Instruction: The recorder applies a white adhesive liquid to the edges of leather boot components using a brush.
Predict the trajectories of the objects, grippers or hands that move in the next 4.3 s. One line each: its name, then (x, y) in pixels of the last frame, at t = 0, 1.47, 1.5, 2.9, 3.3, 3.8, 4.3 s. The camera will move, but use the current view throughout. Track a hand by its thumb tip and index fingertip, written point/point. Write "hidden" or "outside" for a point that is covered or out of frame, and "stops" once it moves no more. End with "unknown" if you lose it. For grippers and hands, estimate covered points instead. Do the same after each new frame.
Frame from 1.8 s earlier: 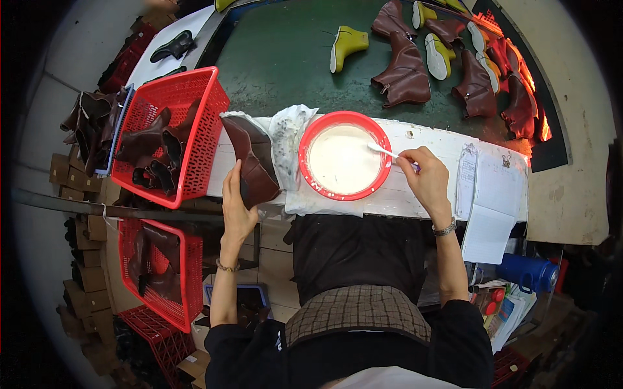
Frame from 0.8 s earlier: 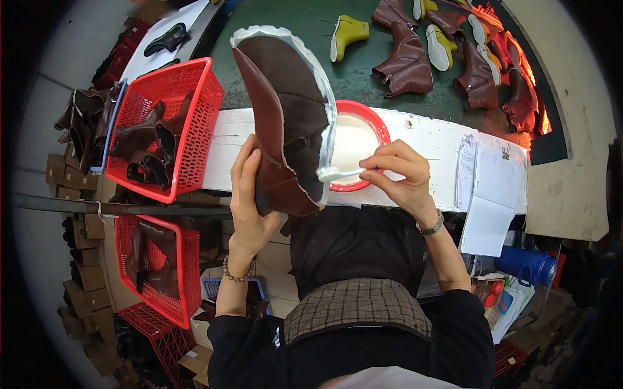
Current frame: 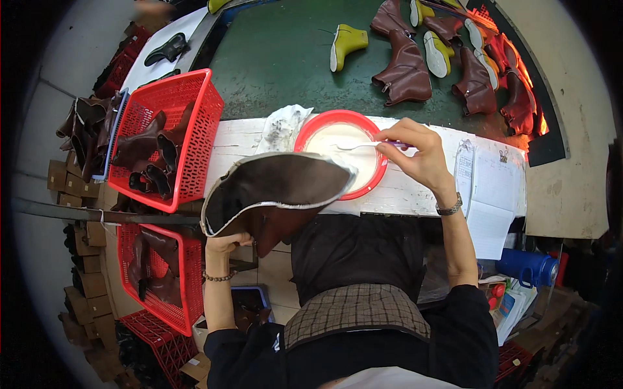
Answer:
white and purple toothbrush: (372, 145) (348, 155) (349, 156) (360, 169) (401, 118) stops
brown leather boot upper: (274, 197) (295, 207) (293, 204) (299, 212) (253, 118) (300, 33) (303, 28)
left hand: (242, 233)/(235, 193) (250, 242)/(249, 187) (249, 242)/(248, 187) (257, 212)/(244, 173) (242, 162)/(252, 138) (298, 49)/(282, 54) (167, 137)/(164, 130)
right hand: (382, 149)/(381, 140) (373, 156)/(370, 147) (372, 157)/(370, 147) (367, 169)/(366, 160) (402, 132)/(397, 130) (406, 136)/(405, 131) (402, 136)/(403, 130)

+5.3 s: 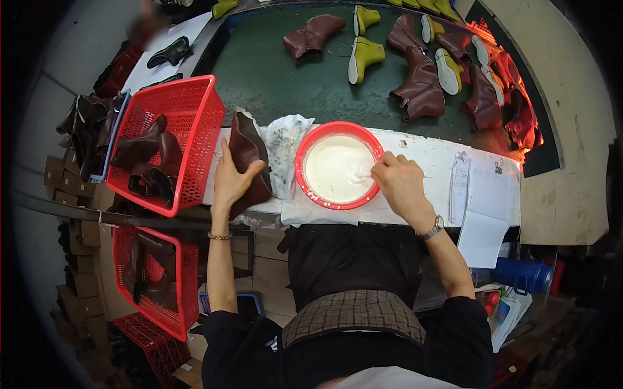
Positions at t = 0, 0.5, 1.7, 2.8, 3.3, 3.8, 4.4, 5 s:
white and purple toothbrush: (368, 174) (386, 163) (371, 160) (370, 172) (377, 159) (374, 165) (374, 169) (352, 187)
brown leather boot upper: (249, 163) (266, 195) (268, 169) (295, 170) (300, 159) (291, 156) (290, 144) (289, 129)
left hand: (256, 161)/(224, 141) (252, 183)/(257, 164) (266, 213)/(250, 165) (289, 232)/(256, 181) (300, 227)/(264, 178) (297, 228)/(257, 181) (288, 201)/(257, 170) (296, 188)/(255, 160)
right hand: (377, 175)/(379, 171) (394, 170)/(395, 162) (382, 165)/(385, 161) (379, 172)/(381, 161) (385, 165)/(386, 157) (384, 170)/(386, 161) (383, 169)/(386, 165) (367, 190)/(369, 179)

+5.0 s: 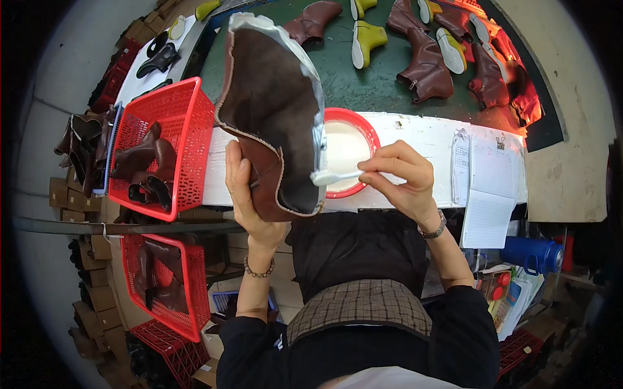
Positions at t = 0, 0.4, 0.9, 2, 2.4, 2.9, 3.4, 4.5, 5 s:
white and purple toothbrush: (349, 175) (366, 137) (338, 208) (358, 158) (330, 142) (327, 155) (319, 149) (404, 111) (361, 132)
brown leather boot upper: (274, 122) (295, 124) (280, 121) (272, 199) (294, 206) (299, 206) (319, 216) (321, 76) (321, 76)
brown leather boot upper: (165, 160) (165, 160) (165, 160) (165, 160) (165, 160) (165, 160) (165, 160) (165, 160) (148, 147)
left hand: (291, 181)/(244, 158) (292, 187)/(253, 166) (267, 182)/(235, 169) (233, 229)/(223, 184) (244, 229)/(247, 183) (256, 233)/(253, 176) (270, 241)/(294, 216) (207, 114)/(196, 98) (132, 171)/(122, 158)
right hand: (364, 178)/(365, 165) (375, 152)/(377, 139) (353, 213)/(353, 202) (366, 157)/(363, 148) (343, 144)/(338, 136) (338, 156)/(333, 147) (333, 146)/(327, 137) (405, 121)/(400, 123) (377, 135)/(375, 130)

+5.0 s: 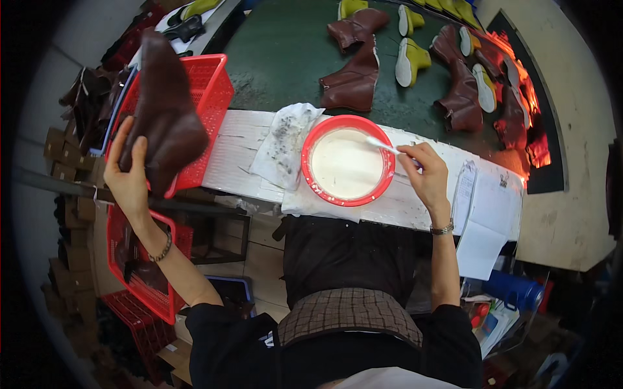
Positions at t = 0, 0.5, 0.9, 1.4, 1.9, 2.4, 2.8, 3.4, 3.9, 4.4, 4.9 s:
white and purple toothbrush: (391, 149) (383, 165) (398, 153) (365, 157) (379, 149) (388, 156) (366, 164) (367, 174) (367, 165) (358, 157) (362, 161)
brown leather boot upper: (165, 117) (264, 153) (258, 172) (292, 198) (271, 151) (262, 151) (295, 143) (293, 126) (284, 120) (282, 191) (304, 201)
left hand: (144, 141)/(135, 124) (268, 147)/(247, 117) (253, 155)/(257, 143) (285, 173)/(292, 156) (266, 134)/(260, 118) (256, 195)/(248, 145) (271, 198)/(268, 152) (300, 183)/(263, 136) (273, 168)/(255, 131) (244, 226)/(258, 187) (253, 230)/(271, 190)
right hand: (407, 155)/(405, 150) (394, 168)/(394, 162) (405, 162)/(405, 154) (374, 165)/(376, 156) (384, 159)/(385, 152) (395, 162)/(398, 159) (379, 168)/(380, 161) (378, 179)/(382, 170) (380, 174)/(381, 171) (374, 159)/(375, 149) (375, 165)/(375, 157)

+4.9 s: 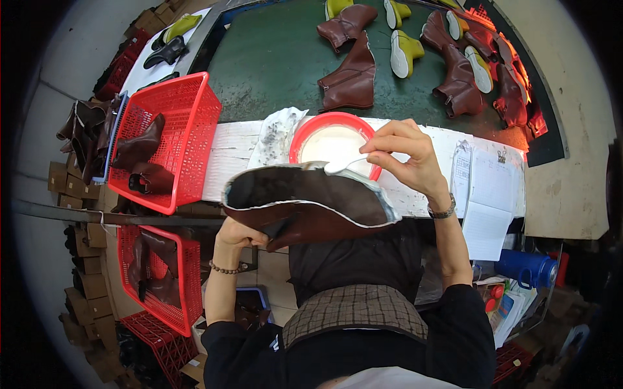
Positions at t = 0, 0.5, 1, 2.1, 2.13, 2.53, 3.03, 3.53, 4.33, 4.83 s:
white and purple toothbrush: (356, 158) (328, 165) (407, 114) (407, 125) (407, 124) (403, 126) (391, 122) (363, 164) (342, 154) (335, 165)
brown leather boot upper: (307, 204) (347, 225) (270, 143) (261, 85) stops
brown leather boot upper: (162, 250) (162, 250) (162, 250) (169, 258) (170, 257) (164, 259) (217, 182) (249, 166) (284, 214) (265, 162)
left hand: (259, 239)/(273, 198) (293, 246)/(318, 227) (254, 186)/(256, 154) (158, 234)/(148, 230) (161, 236)/(151, 232) (150, 252)/(143, 244) (195, 217)/(177, 196) (252, 165)/(224, 140) (280, 208)/(285, 186) (259, 157)/(246, 135)
right hand: (370, 160)/(369, 152) (349, 162)/(345, 153) (406, 125)/(402, 123) (410, 137)/(405, 136) (409, 137)/(405, 135) (406, 138)/(402, 135) (397, 135)/(394, 128) (374, 162)/(376, 162) (359, 157)/(356, 148) (349, 166)/(348, 158)

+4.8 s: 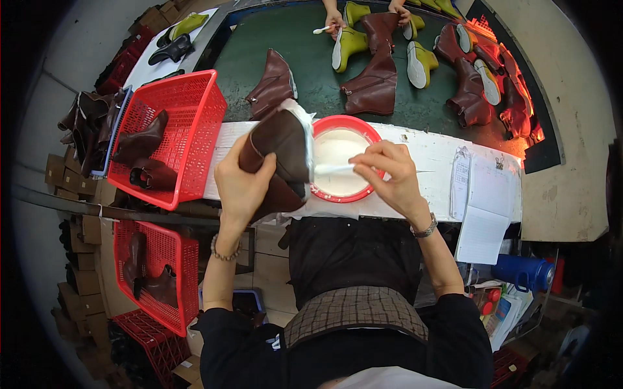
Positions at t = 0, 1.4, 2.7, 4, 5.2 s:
white and purple toothbrush: (347, 167) (368, 142) (366, 145) (316, 164) (413, 121)
brown leather boot upper: (279, 160) (309, 166) (270, 187) (342, 221) (300, 21)
left hand: (272, 156)/(259, 133) (289, 221)/(291, 189) (243, 227)/(243, 205) (290, 245)/(305, 230) (300, 34)/(300, 33)
right hand: (360, 169)/(360, 161) (376, 147)/(379, 141) (376, 148)/(378, 143) (333, 160)/(330, 153) (412, 133)/(407, 133)

